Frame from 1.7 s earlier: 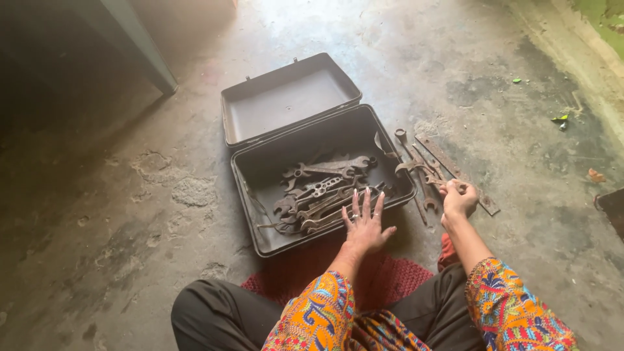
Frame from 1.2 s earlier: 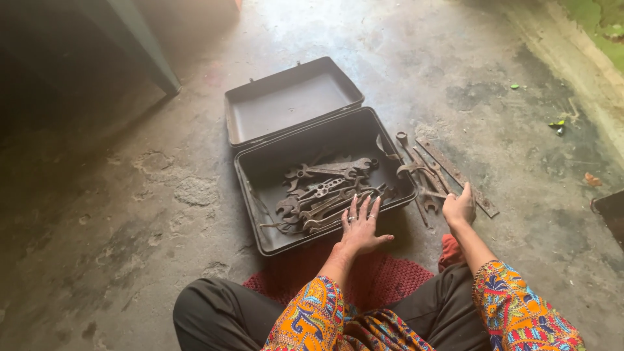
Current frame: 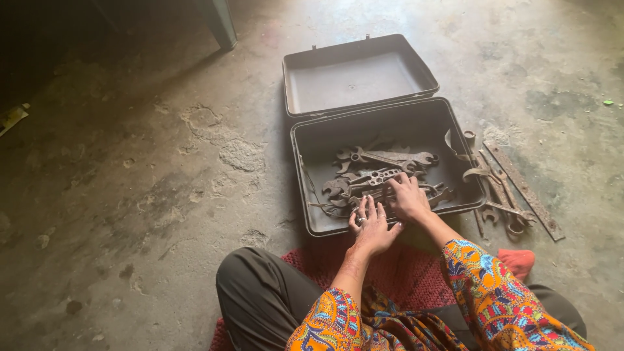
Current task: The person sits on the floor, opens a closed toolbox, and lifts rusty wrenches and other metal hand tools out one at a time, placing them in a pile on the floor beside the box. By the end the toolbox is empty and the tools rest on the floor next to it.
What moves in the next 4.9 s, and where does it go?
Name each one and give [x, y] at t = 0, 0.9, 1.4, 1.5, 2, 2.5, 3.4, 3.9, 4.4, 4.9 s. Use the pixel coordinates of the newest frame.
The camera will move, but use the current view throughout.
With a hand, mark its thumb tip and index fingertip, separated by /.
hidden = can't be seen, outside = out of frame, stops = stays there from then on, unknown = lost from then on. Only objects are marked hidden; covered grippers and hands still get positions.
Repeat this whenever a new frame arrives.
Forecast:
medium rusty open-end wrench: hidden [429, 187] [478, 170] [493, 176] [495, 186] [500, 190] [508, 198] stops
left hand: [402, 227]/[377, 204] [404, 239]/[385, 195] [433, 243]/[416, 198] [436, 239]/[415, 197] [437, 238]/[417, 193] [420, 227]/[403, 198] [381, 218]/[351, 195] stops
right hand: [389, 203]/[388, 182] [414, 183]/[416, 181] [487, 183]/[491, 178] [501, 185]/[505, 180] [489, 201]/[502, 194] [483, 196]/[498, 180] [397, 200]/[397, 196] [394, 203]/[394, 192] [408, 203]/[398, 189] [407, 194]/[394, 182]

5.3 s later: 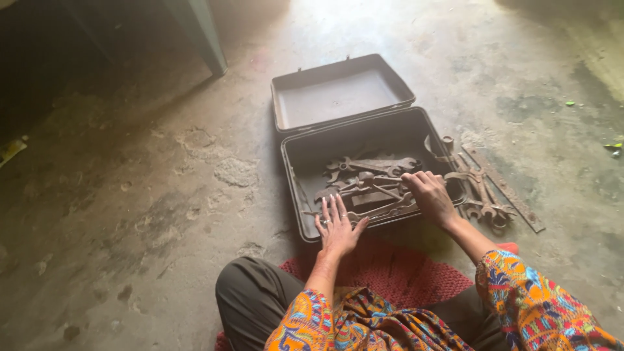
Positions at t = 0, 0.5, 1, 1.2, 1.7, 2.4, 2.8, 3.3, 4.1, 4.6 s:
rusty long-handled pliers: [386, 182] [379, 163] [426, 163] [464, 175] [488, 185] [489, 191] stops
long slim rusty ring wrench: hidden hidden hidden hidden hidden hidden hidden [382, 191] [406, 169] [491, 183]
left hand: [367, 219]/[335, 195] [397, 184]/[388, 171] [439, 199]/[416, 184] [455, 221]/[432, 190] [443, 226]/[426, 194] [404, 221]/[381, 193] [363, 219]/[334, 195] [365, 223]/[335, 197] [378, 219]/[353, 194] [433, 224]/[416, 194]
right hand: [408, 189]/[403, 178] [398, 181]/[392, 169] [434, 185]/[441, 175] [466, 188]/[473, 181] [488, 195]/[500, 195] [459, 181]/[467, 168] [386, 198]/[384, 191] [387, 195]/[380, 190] [422, 175]/[422, 175] [495, 195]/[498, 200]

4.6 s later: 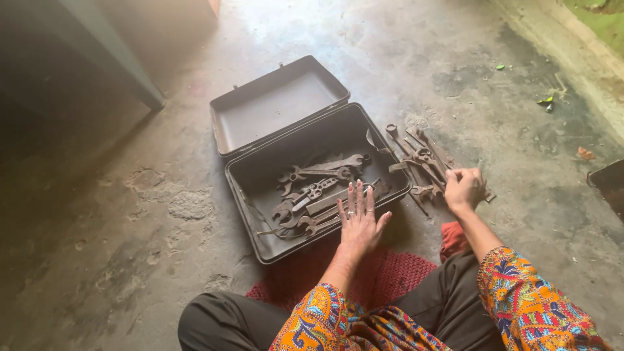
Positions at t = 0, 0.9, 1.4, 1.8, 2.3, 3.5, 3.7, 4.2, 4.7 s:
long slim rusty ring wrench: [441, 161] [447, 183] [447, 183] [447, 183] [447, 183] hidden hidden hidden hidden
rectangular rusty metal block: [327, 202] [327, 202] [322, 206] [327, 206] [339, 175] [425, 182] [418, 201] stops
left hand: [388, 215]/[367, 188] [344, 224]/[317, 203] [320, 226]/[287, 211] [319, 227]/[286, 213] [320, 223]/[291, 208] [393, 217]/[369, 188] [385, 219]/[361, 191] [337, 230]/[300, 209] [340, 229]/[296, 209]
right hand: [448, 172]/[452, 176] [408, 172]/[409, 165] [333, 208]/[330, 198] [335, 208]/[327, 194] [348, 175]/[347, 166] [440, 177]/[442, 171] [435, 176]/[436, 169] [350, 183]/[349, 175] [342, 215]/[337, 205]

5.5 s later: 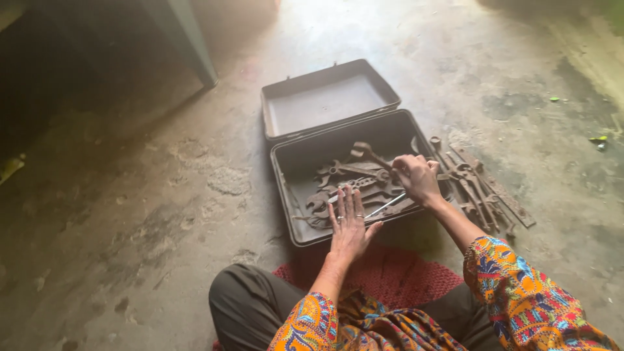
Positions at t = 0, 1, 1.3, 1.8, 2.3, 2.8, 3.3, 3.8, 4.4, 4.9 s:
rusty offset ring wrench: [382, 163] [457, 183] hidden hidden hidden hidden hidden hidden hidden hidden
rusty combination wrench: [360, 171] [360, 171] [360, 171] [360, 171] [351, 171] [358, 177] [425, 164] [454, 185] stops
left hand: [381, 223]/[354, 190] [422, 237]/[404, 196] [412, 235]/[391, 201] [365, 222]/[334, 201] [367, 222]/[336, 201] [364, 223]/[334, 204] [413, 223]/[384, 197] [425, 232]/[404, 198] [379, 211]/[355, 187] [364, 214]/[332, 193]
right hand: [394, 171]/[395, 168] [455, 190]/[458, 190] [447, 176]/[450, 173] [376, 181]/[377, 171] [369, 185]/[370, 175] [370, 187]/[371, 194] [441, 180]/[434, 181] [460, 202]/[471, 198] [430, 187]/[430, 171] [383, 184]/[379, 170]

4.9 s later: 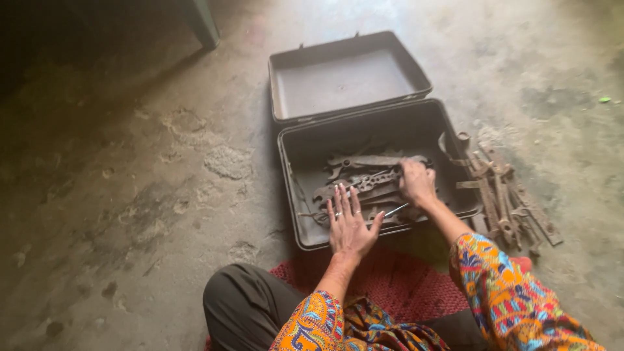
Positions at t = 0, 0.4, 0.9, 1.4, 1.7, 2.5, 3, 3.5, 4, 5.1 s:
long flat double open-end wrench: [380, 161] [378, 162] [394, 167] [495, 176] [502, 184] [510, 190] stops
flat multi-hole spanner: [375, 179] [375, 179] [375, 179] [375, 179] [375, 179] [375, 179] [377, 182] [390, 176] [516, 169] [514, 216]
left hand: [382, 213]/[349, 185] [380, 214]/[349, 186] [377, 212]/[345, 189] [434, 227]/[409, 195] [432, 230]/[411, 196] [378, 224]/[347, 198] [381, 226]/[347, 202] [377, 225]/[343, 200] [414, 226]/[389, 197] [406, 226]/[383, 195]
right hand: [403, 178]/[401, 162] [400, 170]/[396, 159] [418, 184]/[419, 172] [505, 204]/[516, 193] [506, 210]/[518, 204] [420, 193]/[424, 172] [396, 189]/[385, 170] [397, 186]/[397, 173] [508, 182]/[522, 172] [460, 182]/[461, 177]

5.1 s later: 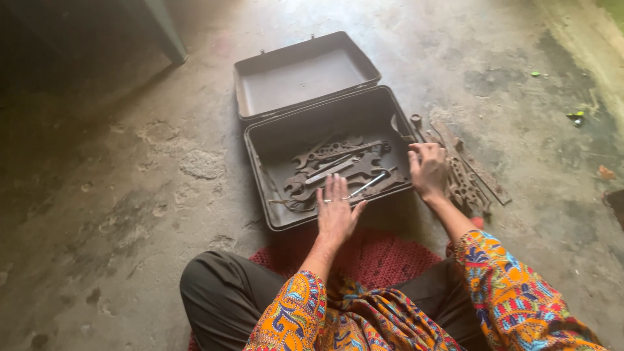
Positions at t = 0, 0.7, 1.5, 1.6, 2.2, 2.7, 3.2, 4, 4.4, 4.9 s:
flat metal file: [331, 171] [330, 172] [399, 164] [411, 152] [459, 168] [459, 178] [459, 178] [459, 178] hidden hidden
large heavy open-end wrench: [337, 176] [337, 176] [337, 176] [337, 176] [337, 176] [337, 176] [324, 176] [335, 156] [409, 108] [469, 139]
left hand: [367, 199]/[342, 172] [365, 209]/[325, 176] [363, 203]/[328, 177] [378, 201]/[347, 172] [399, 209]/[375, 180] [356, 199]/[329, 182] [360, 199]/[332, 182] [360, 203]/[332, 180] [390, 206]/[364, 179] [411, 205]/[389, 176]
right hand: [411, 153]/[412, 148] [343, 175]/[341, 165] [404, 167]/[406, 160] [425, 165]/[430, 157] [462, 178]/[472, 171] [389, 162]/[387, 150] [353, 181]/[347, 169] [359, 165]/[361, 151] [411, 130]/[423, 114] [460, 157]/[473, 150]

